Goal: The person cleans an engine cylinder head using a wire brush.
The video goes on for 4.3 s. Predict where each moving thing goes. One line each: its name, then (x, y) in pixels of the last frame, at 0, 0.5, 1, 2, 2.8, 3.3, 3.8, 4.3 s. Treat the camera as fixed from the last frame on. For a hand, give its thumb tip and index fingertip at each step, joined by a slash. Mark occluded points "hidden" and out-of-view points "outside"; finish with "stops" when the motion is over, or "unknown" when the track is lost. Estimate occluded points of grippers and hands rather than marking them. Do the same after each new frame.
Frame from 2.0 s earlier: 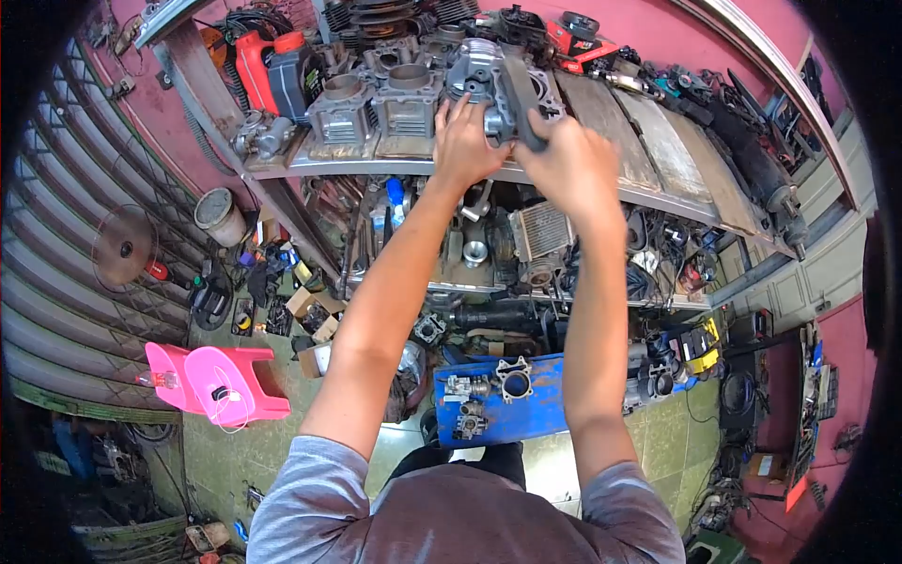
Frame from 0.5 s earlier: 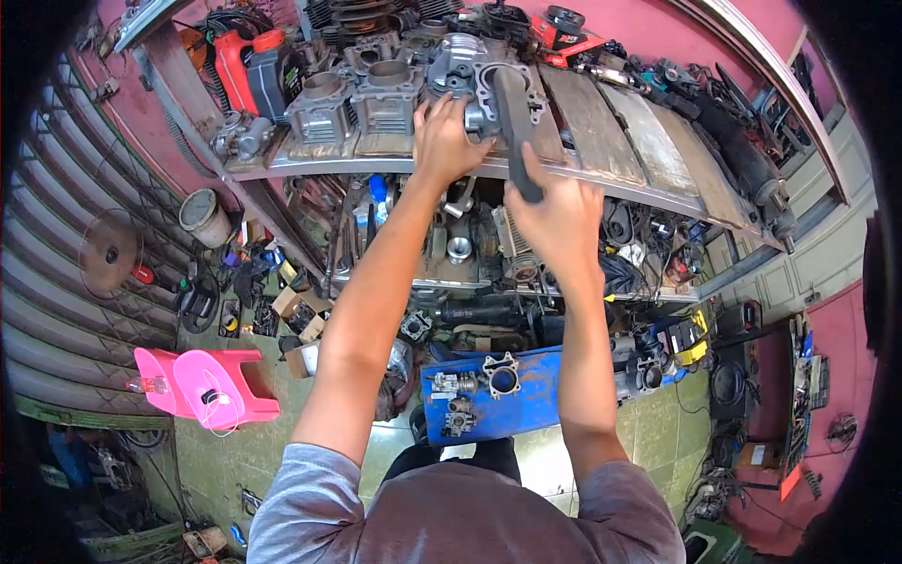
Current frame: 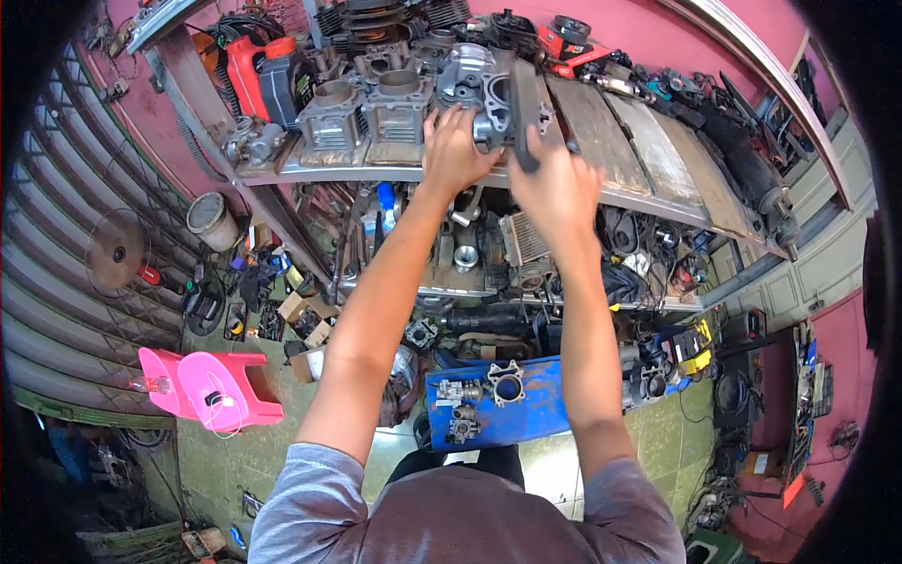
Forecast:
long dark wire brush: (524, 113) (541, 96) (563, 132) (606, 135) (608, 132) (630, 151) stops
silver cylinder block: (500, 107) (504, 107) (509, 108) (513, 108) (511, 110) (514, 107) (515, 111) (521, 126)
left hand: (498, 150)/(475, 108) (499, 151)/(478, 107) (498, 151)/(477, 107) (501, 152)/(477, 109) (500, 152)/(476, 109) (502, 143)/(498, 112) (508, 122)/(495, 107) (521, 92)/(496, 84)
right hand: (513, 163)/(525, 133) (525, 142)/(540, 114) (543, 181)/(563, 147) (596, 165)/(605, 144) (597, 152)/(602, 132) (532, 139)/(535, 116) (531, 129)/(540, 117) (543, 97)/(555, 86)

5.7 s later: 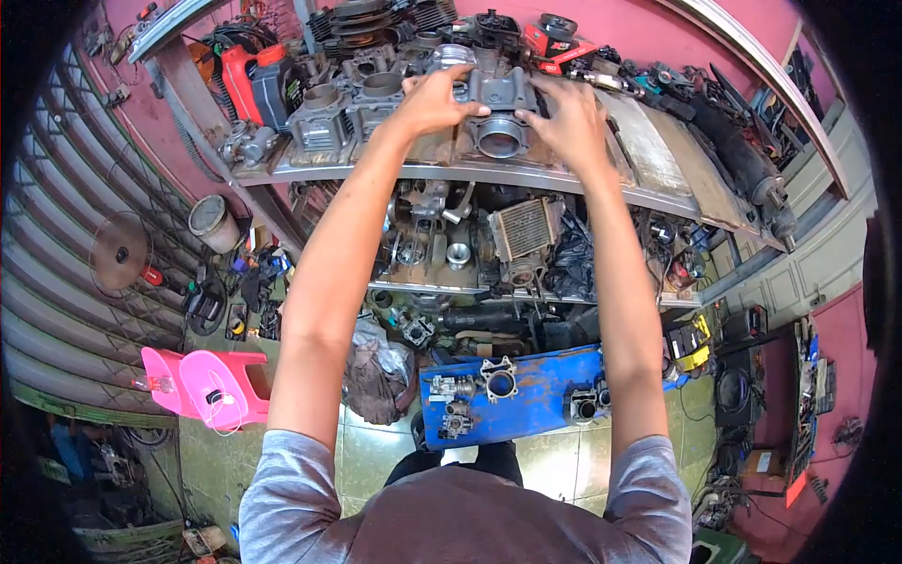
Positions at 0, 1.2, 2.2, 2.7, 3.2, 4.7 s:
silver cylinder block: (498, 113) (509, 107) (489, 128) (464, 126) (453, 125) (450, 121)
left hand: (489, 116)/(473, 68) (495, 121)/(496, 111) (478, 134)/(476, 104) (450, 128)/(450, 99) (437, 132)/(445, 96) (433, 127)/(445, 92)
right hand: (519, 126)/(533, 89) (531, 119)/(529, 111) (501, 146)/(505, 111) (475, 140)/(476, 105) (467, 124)/(464, 94) (464, 122)/(461, 94)

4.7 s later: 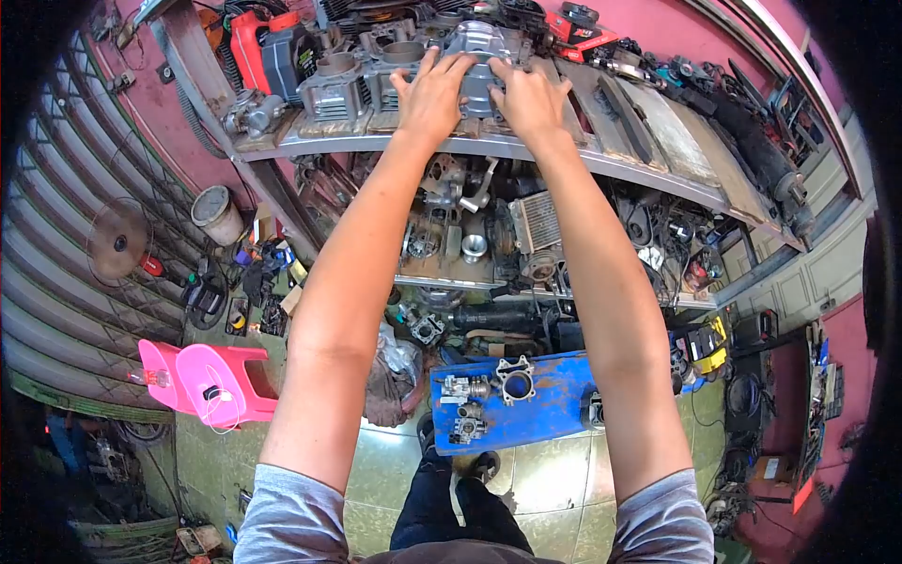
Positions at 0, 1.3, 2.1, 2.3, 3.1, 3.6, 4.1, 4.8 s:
dark grimy cylinder block: (672, 383) (672, 383) (672, 383) (672, 383) (676, 384) (662, 383) (660, 379) (558, 412)
left hand: (459, 98)/(473, 60) (537, 283)/(535, 279) (585, 413)/(582, 410) (592, 410)/(588, 407) (665, 400)/(668, 383) (663, 400)/(664, 394) (658, 392)/(661, 388) (554, 427)/(559, 420)
right hand: (493, 94)/(490, 64) (558, 291)/(556, 279) (594, 416)/(591, 409) (594, 415)/(593, 408) (668, 403)/(674, 388) (674, 396)/(672, 396) (670, 391)/(669, 387) (574, 423)/(573, 420)

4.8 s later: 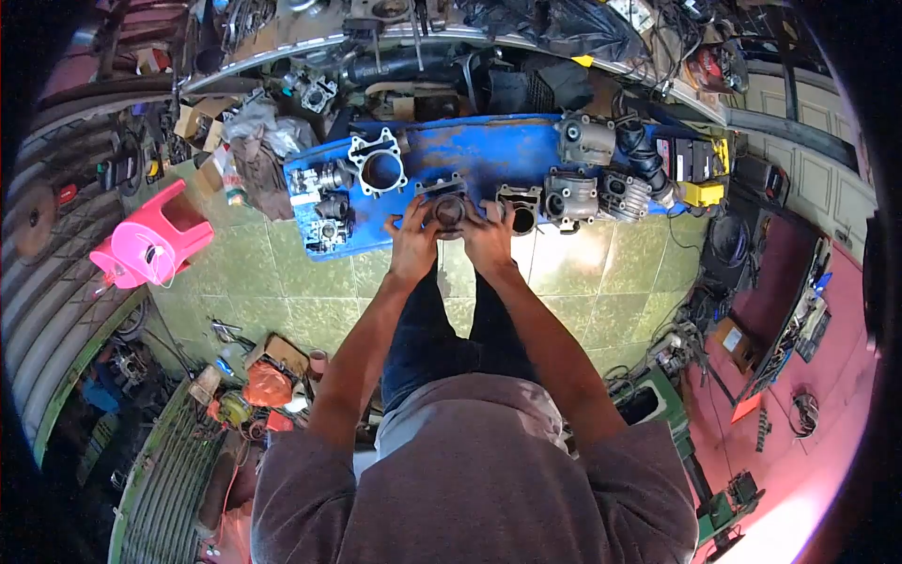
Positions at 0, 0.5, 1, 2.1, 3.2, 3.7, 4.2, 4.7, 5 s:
finned cylinder head: (624, 196) (624, 196) (632, 200) (622, 205) (671, 172) hidden hidden hidden hidden
left hand: (434, 235)/(440, 226) (435, 235)/(438, 218) (599, 224)/(612, 198) (624, 223)/(643, 182) (659, 237)/(750, 170) unknown
right hand: (465, 230)/(463, 226) (462, 231)/(462, 221) (616, 222)/(639, 189) (638, 233)/(654, 187) (710, 242)/(779, 169) unknown

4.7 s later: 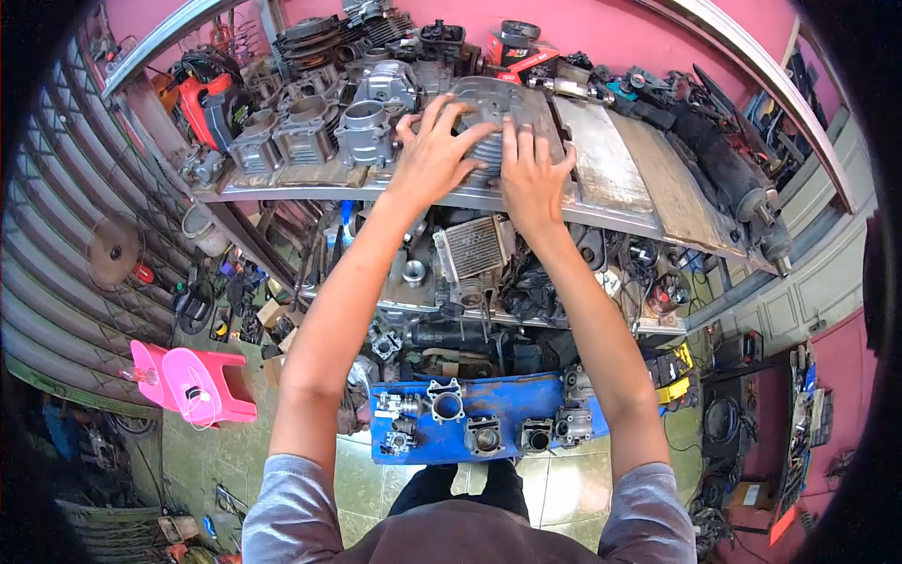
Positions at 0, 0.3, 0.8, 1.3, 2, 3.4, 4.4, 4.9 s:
long dark wire brush: (539, 148) (539, 148) (540, 134) (494, 101) (481, 135) (511, 116) (548, 130) (509, 136)
finned cylinder head: (496, 130) (487, 130) (486, 129) (475, 126) (478, 126) (483, 125) stops
left hand: (476, 173)/(495, 128) (481, 165)/(486, 119) (480, 165)/(482, 117) (481, 165)/(438, 122) (476, 166)/(441, 129) stops
right hand: (508, 160)/(508, 119) (532, 179)/(560, 143) (530, 161)/(551, 161) (499, 147)/(516, 104) (490, 192)/(495, 151) (492, 187)/(512, 149) (528, 156)/(550, 143) (490, 197)/(511, 155)

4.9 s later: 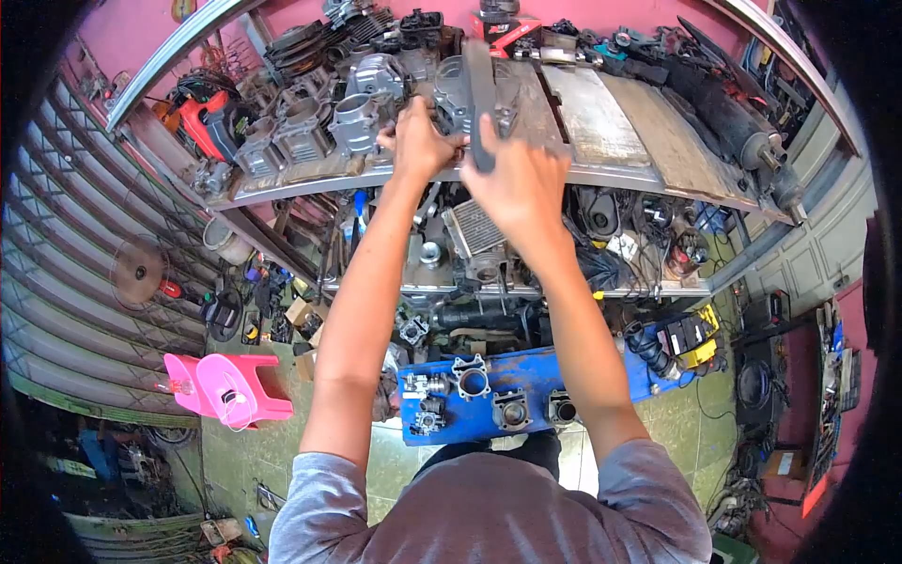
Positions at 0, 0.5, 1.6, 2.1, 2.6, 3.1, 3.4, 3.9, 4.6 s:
long dark wire brush: (479, 104) (492, 114) (605, 110) (544, 110) (533, 139) (530, 140) (502, 117) (507, 143) (477, 140)
finned cylinder head: (468, 102) (464, 105) (527, 92) (510, 92) (511, 102) (513, 104) (515, 104) (520, 103) (508, 108)
left hand: (466, 140)/(430, 107) (458, 100)/(425, 101) (511, 82)/(520, 74) (512, 133)/(520, 123) (508, 165)/(510, 152) (503, 154)/(464, 80) (499, 166)/(464, 74) (486, 140)/(467, 78) (457, 129)/(457, 90)
right hand: (471, 164)/(487, 122) (487, 176)/(498, 135) (585, 166)/(608, 127) (535, 164)/(549, 128) (533, 206)/(539, 167) (527, 207)/(533, 167) (509, 182)/(509, 142) (507, 210)/(512, 168) (495, 209)/(493, 171)

